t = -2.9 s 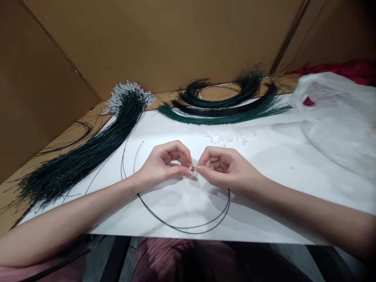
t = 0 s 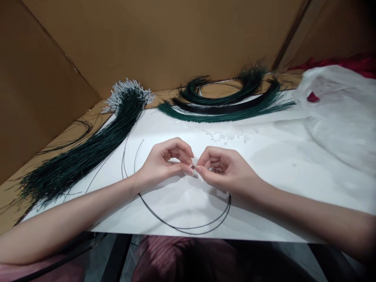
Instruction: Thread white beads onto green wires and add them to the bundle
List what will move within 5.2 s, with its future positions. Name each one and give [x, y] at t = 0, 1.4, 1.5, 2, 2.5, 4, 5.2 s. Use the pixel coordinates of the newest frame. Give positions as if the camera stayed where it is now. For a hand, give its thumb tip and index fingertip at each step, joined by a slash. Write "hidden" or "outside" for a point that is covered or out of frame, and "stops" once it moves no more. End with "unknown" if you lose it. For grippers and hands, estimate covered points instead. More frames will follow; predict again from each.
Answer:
left hand: [195, 174]/[190, 158] [196, 174]/[187, 168] [195, 175]/[187, 168] [196, 175]/[189, 166] [194, 174]/[191, 159] [197, 176]/[195, 165] [191, 165]/[196, 158]

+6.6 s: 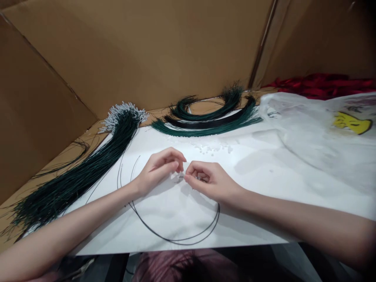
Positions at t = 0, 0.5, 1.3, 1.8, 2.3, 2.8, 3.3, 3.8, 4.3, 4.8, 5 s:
small white bead: hidden [203, 151] [183, 175] [183, 177] [183, 177] [183, 177] [183, 178] [183, 178] [183, 177] [183, 176] [182, 174]
left hand: [181, 163]/[186, 161] [202, 151]/[200, 152] [183, 178]/[181, 167] [183, 181]/[182, 168] [184, 181]/[182, 169] [183, 181]/[182, 169] [184, 181]/[182, 169] [184, 182]/[182, 169] [184, 180]/[182, 169] [183, 177]/[181, 168] [182, 176]/[181, 169]

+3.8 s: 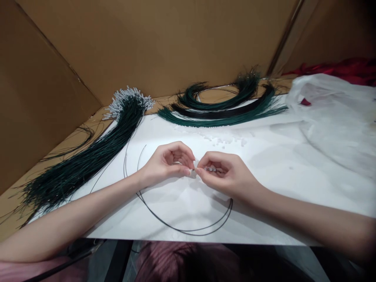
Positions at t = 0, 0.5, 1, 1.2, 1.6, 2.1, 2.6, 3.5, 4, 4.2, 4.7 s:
left hand: [193, 174]/[191, 161] [193, 172]/[191, 160] [192, 169]/[190, 160] [192, 168]/[190, 161] [193, 169]/[196, 165] [195, 171]/[197, 166] [194, 171]/[196, 163] stops

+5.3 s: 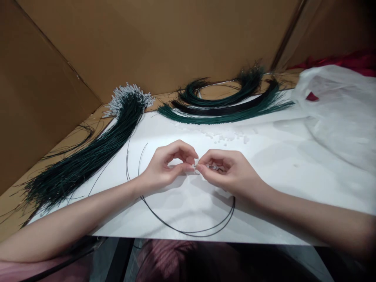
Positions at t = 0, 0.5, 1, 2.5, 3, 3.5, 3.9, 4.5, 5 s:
right hand: [199, 170]/[200, 174] [199, 170]/[200, 174] [199, 167]/[201, 172] [199, 162]/[201, 167] [199, 161]/[202, 167] [199, 161]/[202, 167] [199, 166]/[201, 171] stops

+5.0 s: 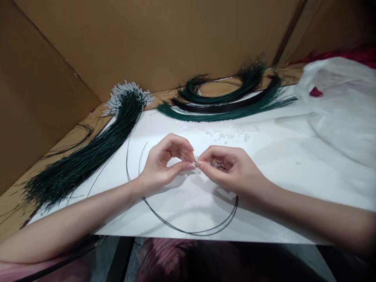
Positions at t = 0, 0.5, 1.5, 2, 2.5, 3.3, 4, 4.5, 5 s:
left hand: [197, 170]/[192, 151] [196, 170]/[192, 153] [199, 171]/[191, 156] [197, 169]/[191, 158] [199, 170]/[190, 158] [199, 172]/[188, 156] [199, 172]/[187, 156] [199, 171]/[189, 156] [199, 169]/[186, 159]

